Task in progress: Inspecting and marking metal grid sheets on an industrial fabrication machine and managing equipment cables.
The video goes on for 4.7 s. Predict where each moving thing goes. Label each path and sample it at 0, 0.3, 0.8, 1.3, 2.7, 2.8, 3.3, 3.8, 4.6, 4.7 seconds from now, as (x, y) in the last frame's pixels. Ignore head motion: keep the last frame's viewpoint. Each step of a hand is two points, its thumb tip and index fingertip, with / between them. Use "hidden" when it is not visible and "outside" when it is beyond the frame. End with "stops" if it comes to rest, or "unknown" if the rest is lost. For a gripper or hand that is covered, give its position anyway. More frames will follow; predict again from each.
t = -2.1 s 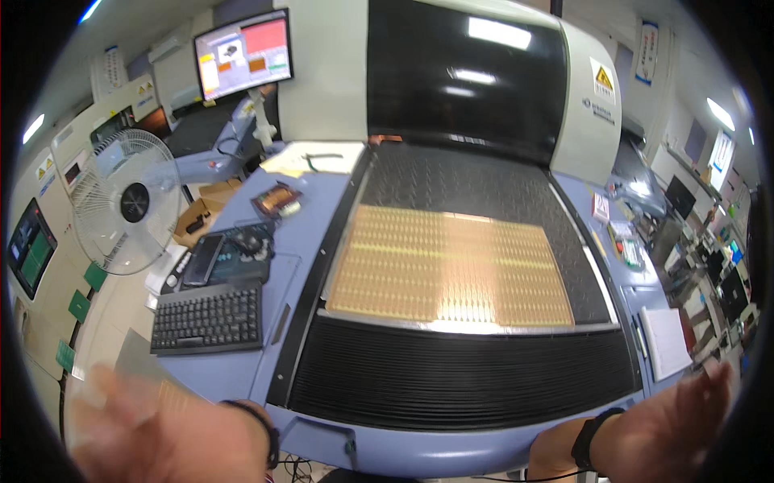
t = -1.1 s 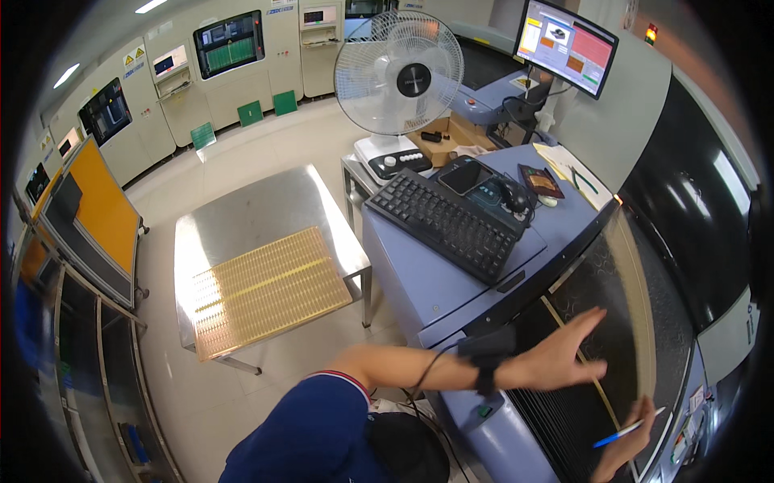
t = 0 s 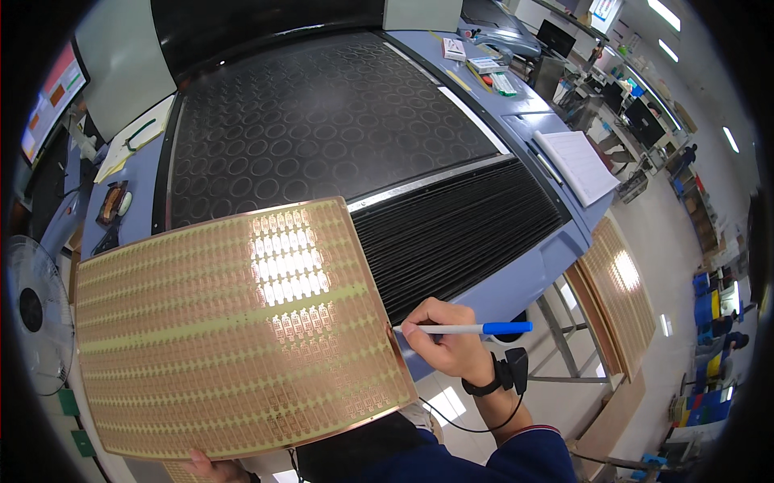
copper grid sheet: (236, 328) (235, 322) (103, 461) outside hidden hidden hidden hidden outside outside
copper grid sheet: (622, 290) (622, 290) hidden hidden (618, 298) (622, 297) (694, 240) (570, 105) (263, 169) (263, 168)
white marker pen with blue cap: (464, 328) (471, 321) (503, 288) (495, 289) (606, 364) (621, 370) (641, 407) (512, 360) (354, 291) (318, 279)
left hand: (187, 448)/(164, 427) (189, 448)/(164, 425) outside outside (132, 417)/(133, 406) (127, 407)/(132, 397) (127, 400)/(135, 394) unknown
right hand: (406, 331)/(409, 331) (413, 328)/(417, 331) (485, 280)/(480, 280) (490, 280)/(484, 277) (601, 342)/(597, 336) (616, 343)/(615, 338) (654, 363)/(660, 352) (483, 289)/(473, 272) (309, 274)/(289, 241) (301, 261)/(297, 214)

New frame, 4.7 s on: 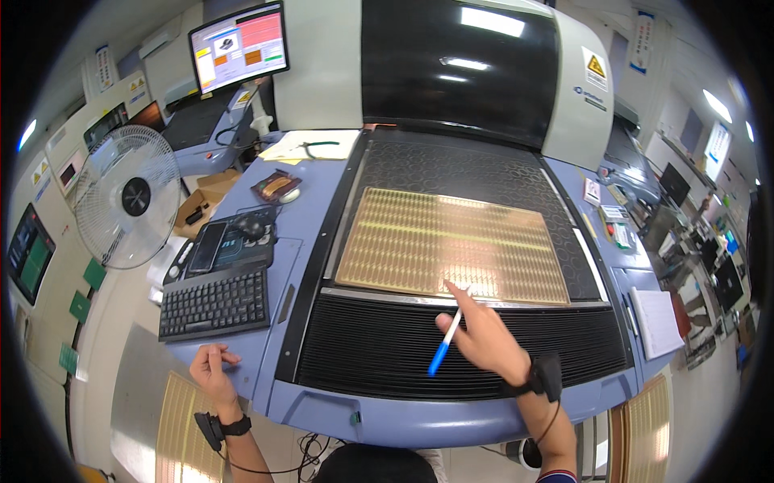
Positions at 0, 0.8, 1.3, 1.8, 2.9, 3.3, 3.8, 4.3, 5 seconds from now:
copper grid sheet: (450, 245) (439, 250) (408, 183) stops
white marker pen with blue cap: (446, 339) (454, 337) (464, 310) (458, 341) (463, 351) (461, 346) (457, 348) (462, 347) (467, 346)
left hand: (211, 345)/(224, 349) (203, 331)/(193, 321) (355, 337)/(354, 324) (428, 349)/(426, 342) (432, 355)/(426, 353) (428, 319)/(421, 317) (408, 300)/(401, 297) (428, 331)/(423, 327) (427, 342)/(426, 333)
right hand: (444, 322)/(453, 288) (443, 325)/(452, 296) (451, 289)/(452, 267) (445, 310)/(442, 297) (445, 319)/(443, 309) (445, 315)/(442, 305) (438, 316)/(436, 306) (444, 315)/(442, 305) (447, 316)/(445, 305)

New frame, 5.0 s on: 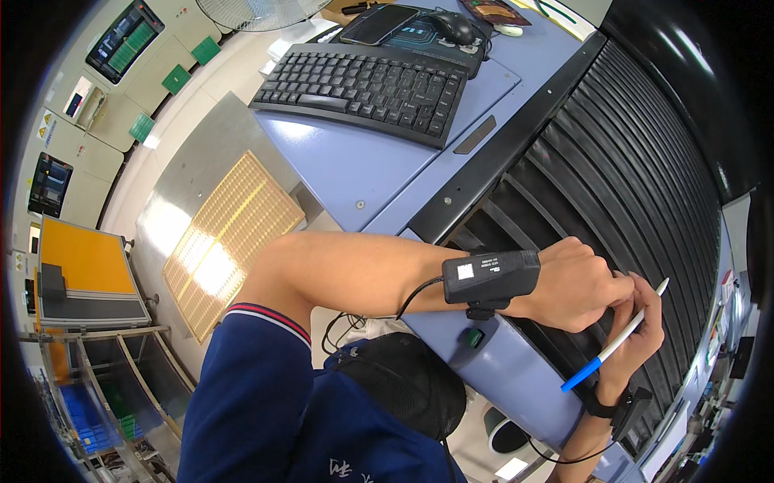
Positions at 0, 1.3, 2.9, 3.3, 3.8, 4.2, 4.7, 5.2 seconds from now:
copper grid sheet: hidden hidden hidden hidden (702, 232) (739, 189) (744, 232) hidden
white marker pen with blue cap: (617, 337) (615, 336) (613, 334) (645, 324) (626, 298) (694, 328) (677, 348) (625, 321)
left hand: (597, 303)/(604, 293) (589, 314)/(612, 303) (587, 324)/(592, 317) (587, 292)/(589, 288) (560, 193)/(564, 148) (603, 159)/(603, 107) (585, 210)/(585, 163) (561, 202)/(552, 158)
right hand: (626, 290)/(631, 276) (625, 286)/(629, 272) (622, 290)/(627, 279) (664, 286)/(670, 279) (611, 293)/(640, 265) (717, 303)/(717, 303) (661, 302)/(644, 285) (623, 296)/(641, 282)

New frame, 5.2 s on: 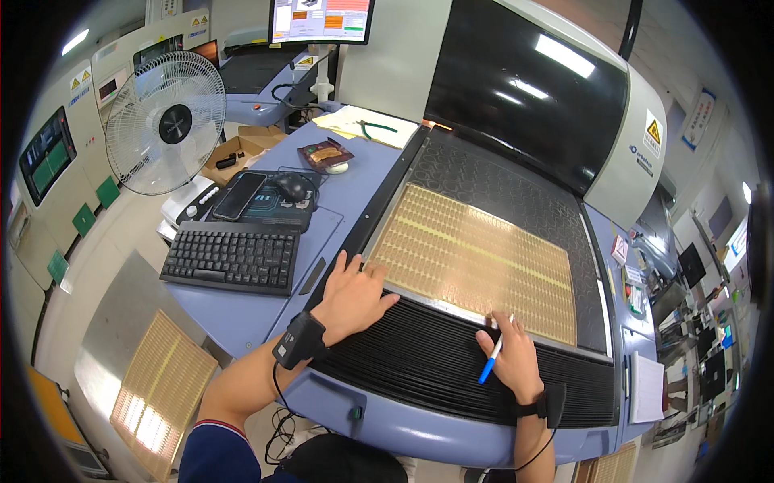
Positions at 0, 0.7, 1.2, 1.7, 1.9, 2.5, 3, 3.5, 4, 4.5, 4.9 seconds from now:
copper grid sheet: (476, 260) (551, 288) (590, 284) (590, 284) hidden hidden hidden hidden hidden hidden hidden
white marker pen with blue cap: (496, 350) (482, 348) (501, 325) (505, 330) (518, 321) (510, 329) stops
left hand: (394, 297)/(379, 268) (218, 275)/(204, 262) outside outside outside outside outside outside outside outside outside
right hand: (480, 335)/(496, 317) (477, 332)/(492, 322) (502, 297)/(504, 287) (504, 300)/(502, 296) (515, 294)/(513, 288) (511, 297)/(507, 293) stops

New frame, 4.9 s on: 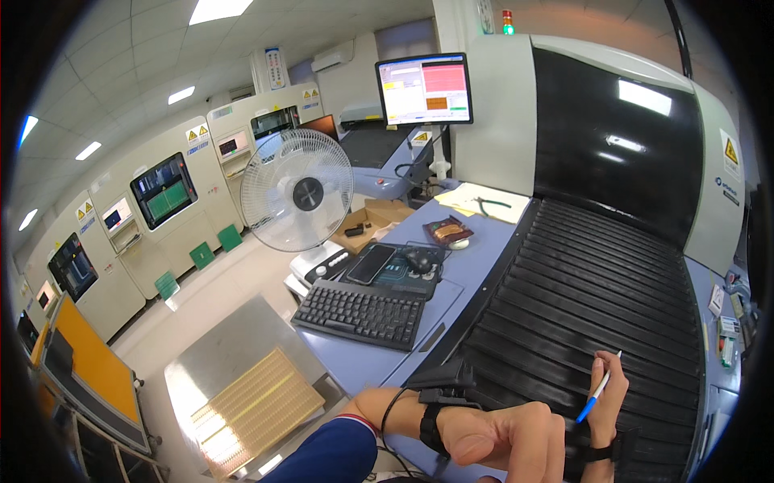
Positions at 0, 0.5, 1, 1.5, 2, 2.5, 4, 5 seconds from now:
copper grid sheet: hidden hidden hidden hidden hidden hidden (439, 354) (464, 395)
white marker pen with blue cap: (599, 389) (586, 386) (590, 391) (612, 388) (621, 387) (618, 386) (588, 430) outside
left hand: (445, 446)/outside (566, 386)/(578, 393) (508, 389)/(510, 382) (525, 376)/(527, 373) (531, 370)/(531, 358) (529, 363)/(527, 358) (541, 390)/(514, 330) (354, 391)/(348, 363)
right hand: (600, 359)/(600, 355) (589, 356)/(593, 349) (591, 360)/(594, 355) (606, 354)/(606, 350) (613, 352)/(613, 347) (612, 353)/(612, 348) (579, 399)/(603, 379) outside

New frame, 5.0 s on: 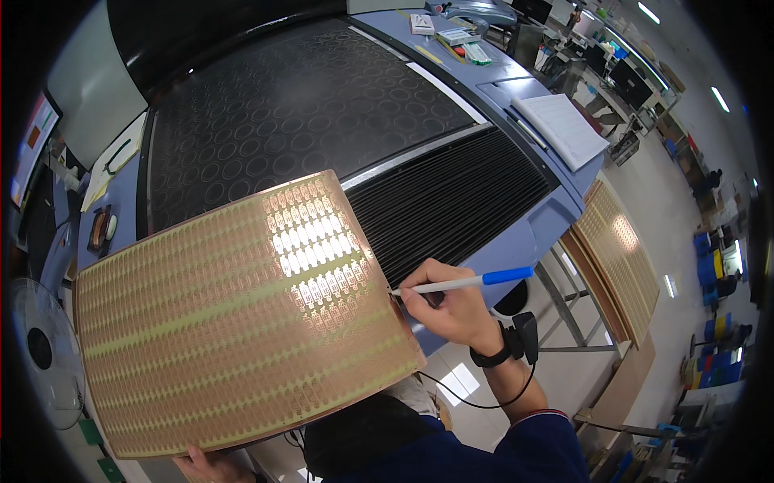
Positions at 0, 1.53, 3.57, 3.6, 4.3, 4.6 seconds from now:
copper grid sheet: (242, 320) outside hidden hidden hidden hidden
copper grid sheet: (619, 254) hidden (613, 255) (615, 253) (609, 263) (621, 271)
white marker pen with blue cap: (463, 283) (486, 241) (619, 304) (620, 304) (611, 332) (624, 357)
left hand: (184, 444)/(162, 427) outside (141, 404)/(153, 405) (143, 403)/(156, 405) (151, 402)/(165, 403) (152, 399)/(165, 400)
right hand: (408, 296)/(411, 296) (481, 236)/(479, 235) (607, 288)/(599, 292) (607, 288)/(601, 292) (602, 312)/(595, 313) (620, 323)/(619, 320)

